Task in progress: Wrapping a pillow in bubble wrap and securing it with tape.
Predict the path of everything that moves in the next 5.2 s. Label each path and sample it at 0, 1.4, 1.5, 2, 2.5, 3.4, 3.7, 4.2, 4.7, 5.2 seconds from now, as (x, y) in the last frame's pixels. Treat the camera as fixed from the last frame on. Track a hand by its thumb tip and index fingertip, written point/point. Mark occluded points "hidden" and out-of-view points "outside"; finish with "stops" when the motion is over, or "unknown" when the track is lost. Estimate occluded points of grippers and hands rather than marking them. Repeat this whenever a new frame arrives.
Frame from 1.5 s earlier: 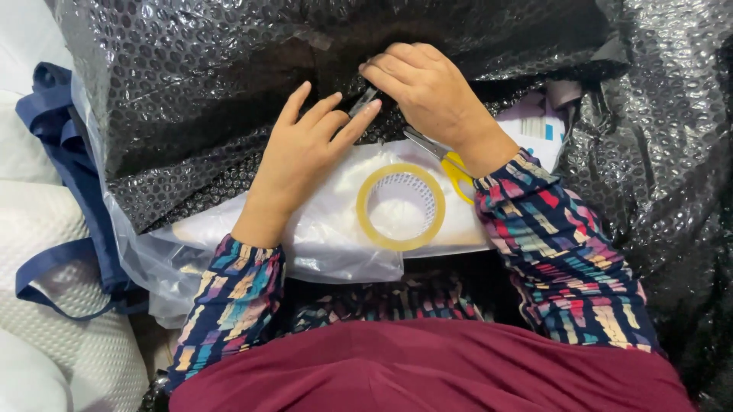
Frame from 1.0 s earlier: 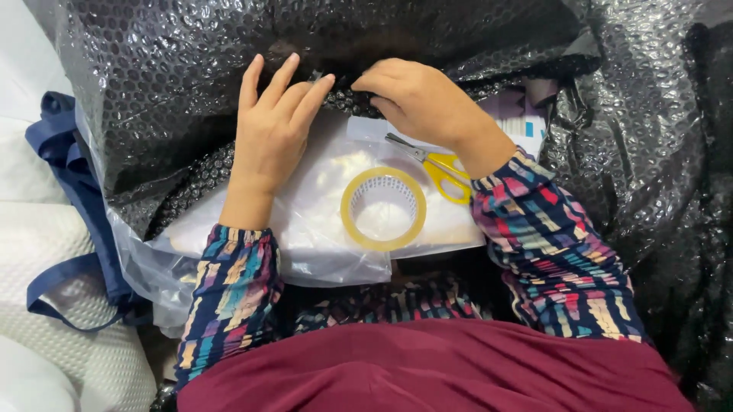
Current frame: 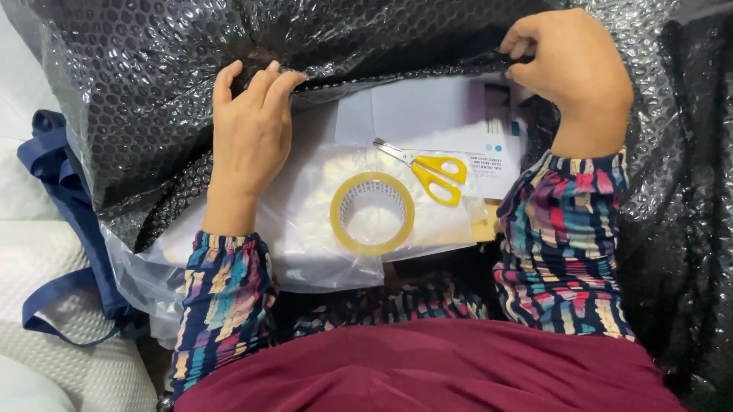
black bubble wrap sheet: (321, 40) (298, 24) (292, 25) (291, 35) (287, 64) (285, 63) (282, 65) (284, 59) (288, 72) (282, 72)
strip of clear tape: (278, 69) (284, 68) (281, 67) (270, 62) (139, 172) (58, 221) (63, 220) (51, 211) (38, 203) hidden
left hand: (283, 95)/(298, 73) (284, 97)/(292, 85) (284, 98)/(292, 90) (284, 96)/(277, 88) (207, 201)/(166, 195) (147, 246)/(71, 235) (99, 228)/(66, 228) (54, 174)/(30, 172) (66, 203)/(31, 199) (56, 221)/(51, 242)
right hand: (523, 76)/(512, 47) (308, 95)/(302, 83) (304, 90)/(298, 82) (300, 88)/(299, 84) (299, 83)/(302, 82) (307, 81)/(310, 82) (307, 79)/(313, 80) (309, 74)/(314, 79) (311, 81)/(319, 88) (317, 78)/(324, 87)

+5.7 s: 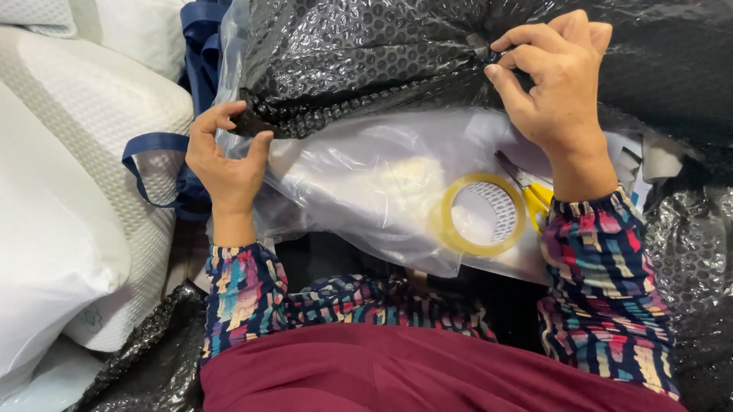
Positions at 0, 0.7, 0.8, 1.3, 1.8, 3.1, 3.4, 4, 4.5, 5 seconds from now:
black bubble wrap sheet: (470, 51) (469, 55) (469, 54) (468, 56) (471, 53) (491, 44) (495, 43) (493, 44) (491, 45) (486, 46)
strip of clear tape: hidden (231, 100) (228, 91) (226, 77) hidden (456, 27) (473, 37) (475, 39) (474, 41) (473, 46)
left hand: (274, 129)/(232, 129) (252, 98)/(231, 111) (251, 91)/(228, 103) (249, 87)/(212, 82) (246, 84)/(229, 60) (468, 73)/(465, 75) (470, 72)/(497, 19) (466, 73)/(494, 16) stops
right hand: (492, 65)/(496, 75) (491, 67)/(495, 77) (490, 69)/(495, 79) (489, 66)/(495, 72) (492, 64)/(494, 71) (502, 50)/(492, 39) (477, 72)/(482, 65) (484, 62)/(486, 71) (481, 65)/(483, 72) (486, 67)/(490, 74)

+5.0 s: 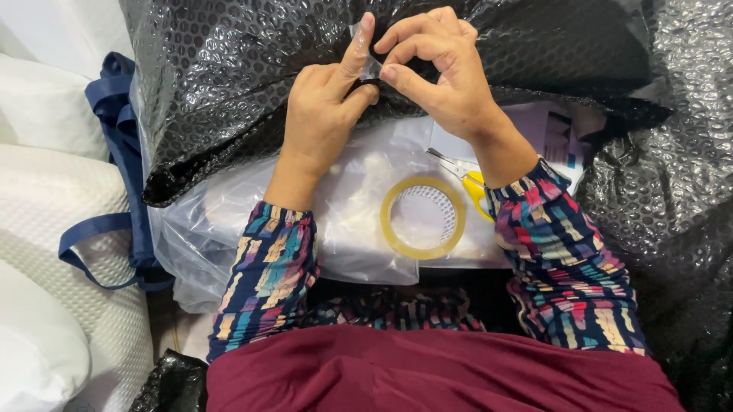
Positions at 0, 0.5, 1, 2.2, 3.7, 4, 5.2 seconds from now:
black bubble wrap sheet: (378, 55) (379, 54) (376, 56) (375, 61) (377, 63) (377, 66) (376, 71)
strip of clear tape: (365, 57) (369, 59) (356, 50) (394, 46) (386, 56) (385, 51) (380, 56)
left hand: (372, 86)/(372, 29) (369, 78)/(375, 67) (371, 81)/(362, 22) (367, 74)/(357, 88) (370, 75)/(368, 68) (364, 67)/(366, 59) (358, 64)/(362, 61)
right hand: (383, 76)/(389, 82) (388, 76)/(394, 82) (370, 79)/(381, 38) (431, 30)/(419, 31) (410, 49)/(396, 54) (407, 54)/(393, 59) (403, 82)/(396, 52)

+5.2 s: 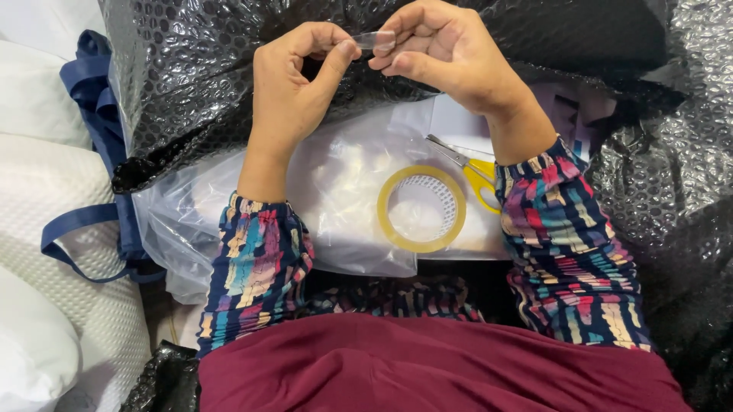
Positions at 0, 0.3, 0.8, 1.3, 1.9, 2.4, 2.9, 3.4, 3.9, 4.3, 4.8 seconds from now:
black bubble wrap sheet: (366, 57) (366, 53) (360, 52) (363, 54) (347, 59) (346, 61) (351, 61) (352, 61) (361, 59) (367, 60) (366, 63)
strip of clear tape: (371, 41) (382, 58) (386, 51) (393, 39) (382, 50) (383, 64) (382, 70) (380, 66) (381, 64) (384, 71) (382, 73)
left hand: (348, 50)/(352, 47) (363, 75)/(355, 36) (363, 65)/(354, 42) (348, 60)/(356, 62) (354, 64)/(358, 56) (356, 64)/(358, 56) (353, 64)/(359, 56) (352, 69)/(360, 60) stops
right hand: (396, 69)/(388, 36) (399, 55)/(395, 50) (410, 44)/(408, 39) (419, 40)/(411, 27) (391, 49)/(390, 60) (393, 69)/(387, 62) (396, 92)/(390, 74) (411, 61)/(394, 34) (404, 61)/(388, 50) (420, 95)/(406, 97) (419, 97)/(407, 89)

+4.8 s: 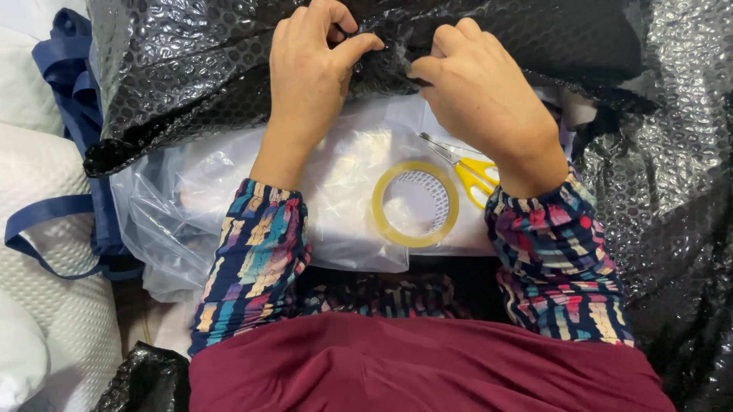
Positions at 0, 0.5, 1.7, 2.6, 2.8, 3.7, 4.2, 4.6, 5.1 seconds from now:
roll of clear tape: (415, 204) (415, 195) (383, 174) (378, 167) (378, 168) (376, 171) (370, 160) (369, 161) (368, 166)
left hand: (358, 52)/(374, 42) (354, 59)/(370, 41) (386, 214)/(365, 149) (380, 188)/(375, 165) (377, 179)/(371, 178) (373, 176)/(366, 172) (370, 169)/(363, 166) (369, 162)/(365, 169) (366, 162)/(363, 168)
right hand: (427, 86)/(416, 77) (419, 178)/(410, 155) (440, 152)/(403, 112) (400, 165)/(403, 158) (397, 171)/(400, 162) (393, 173)/(400, 165) (388, 165)/(394, 159) (382, 160)/(391, 163) (379, 156)/(387, 162)

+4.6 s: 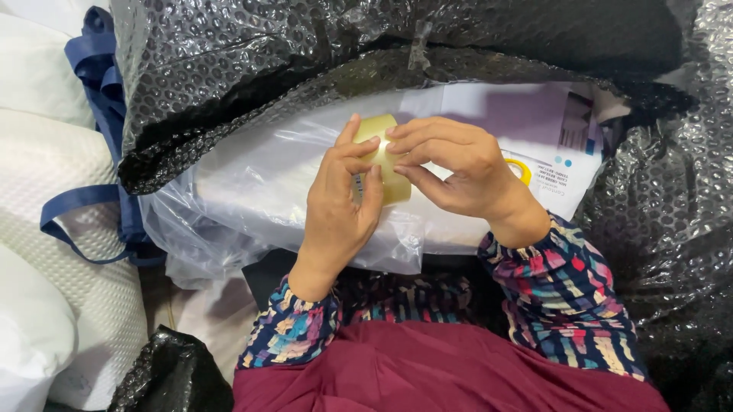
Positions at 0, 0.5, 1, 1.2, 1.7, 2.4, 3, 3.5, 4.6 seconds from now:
roll of clear tape: (378, 160) (377, 165) (379, 170) (380, 171) (382, 169) (377, 166) (380, 170) (388, 173) (378, 163)
left hand: (378, 163)/(373, 171) (374, 163)/(372, 169) (372, 160)/(372, 165) (374, 162)/(374, 163) (392, 175)/(384, 144) (380, 160)/(374, 163) (384, 156)/(377, 160) (395, 177)/(381, 157) (375, 148)/(363, 122)
right hand: (391, 161)/(400, 165) (388, 157)/(397, 163) (391, 155)/(398, 163) (390, 153)/(399, 162) (394, 153)/(400, 157) (392, 151)/(397, 155) (394, 148)/(399, 157) (405, 145)/(409, 151) (390, 144)/(395, 141)

